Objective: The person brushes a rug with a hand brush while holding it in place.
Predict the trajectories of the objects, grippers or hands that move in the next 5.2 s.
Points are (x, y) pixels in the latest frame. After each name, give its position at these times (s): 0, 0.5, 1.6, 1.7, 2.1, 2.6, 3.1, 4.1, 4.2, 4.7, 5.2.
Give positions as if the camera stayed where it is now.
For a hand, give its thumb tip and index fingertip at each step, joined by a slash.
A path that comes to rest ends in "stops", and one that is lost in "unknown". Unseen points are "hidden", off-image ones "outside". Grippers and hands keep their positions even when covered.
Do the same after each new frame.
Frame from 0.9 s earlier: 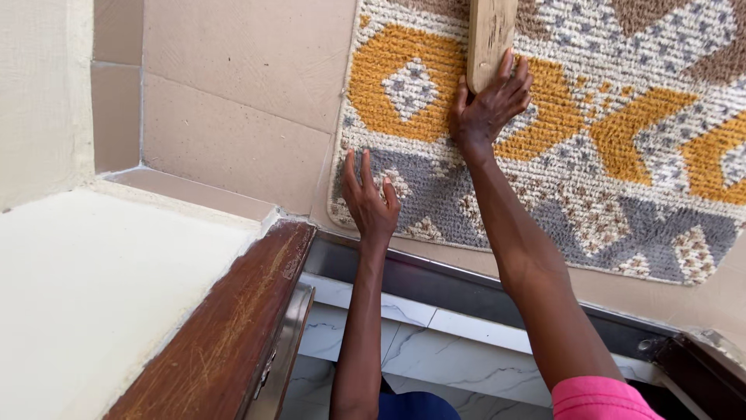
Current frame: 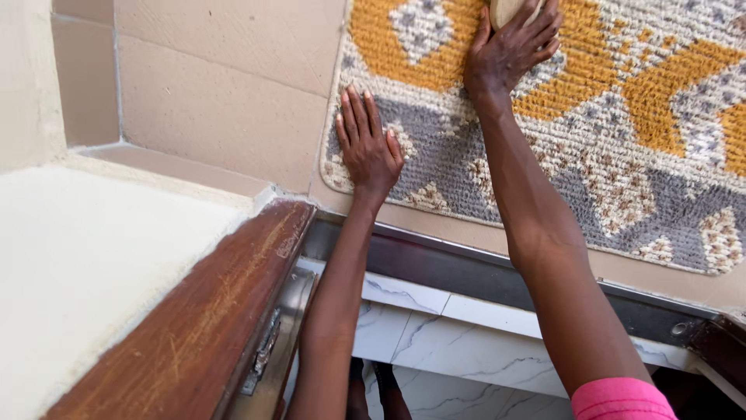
wooden hand brush: (511, 7) (501, 25) (427, 79) (427, 79) (495, 150) (342, 121) (393, 137) (380, 139) (358, 144) (409, 132) (316, 95)
left hand: (388, 128)/(363, 92) (390, 126)/(365, 85) (410, 122)/(365, 103) (441, 98)/(373, 92) (494, 181)/(465, 123) (377, 155)/(309, 122) (395, 160)/(377, 144) (384, 160)/(341, 132) (359, 158)/(323, 136) (420, 158)/(381, 126) (338, 121)/(296, 93)
right hand: (485, 14)/outside (471, 61)/(512, 35) (524, 126)/(579, 114) (525, 126)/(582, 112) (519, 135)/(573, 118) stops

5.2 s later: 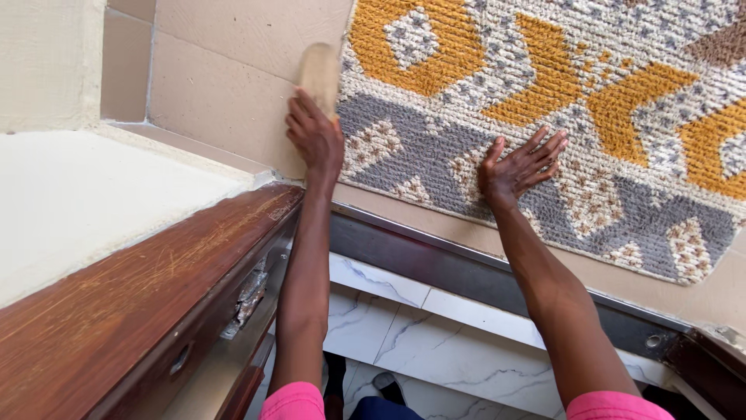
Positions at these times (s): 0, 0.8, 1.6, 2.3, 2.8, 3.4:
wooden hand brush: (317, 93) (315, 100) (603, 184) (603, 184) (603, 184) (651, 239)
left hand: (335, 117)/(299, 87) (348, 117)/(310, 97) (582, 183)/(571, 157) (491, 169)/(494, 139) stops
right hand: (500, 135)/(548, 124) (499, 140)/(545, 128) (514, 156)/(562, 147) (525, 155)/(570, 149) (508, 208)/(532, 181) (660, 265)/(667, 253)

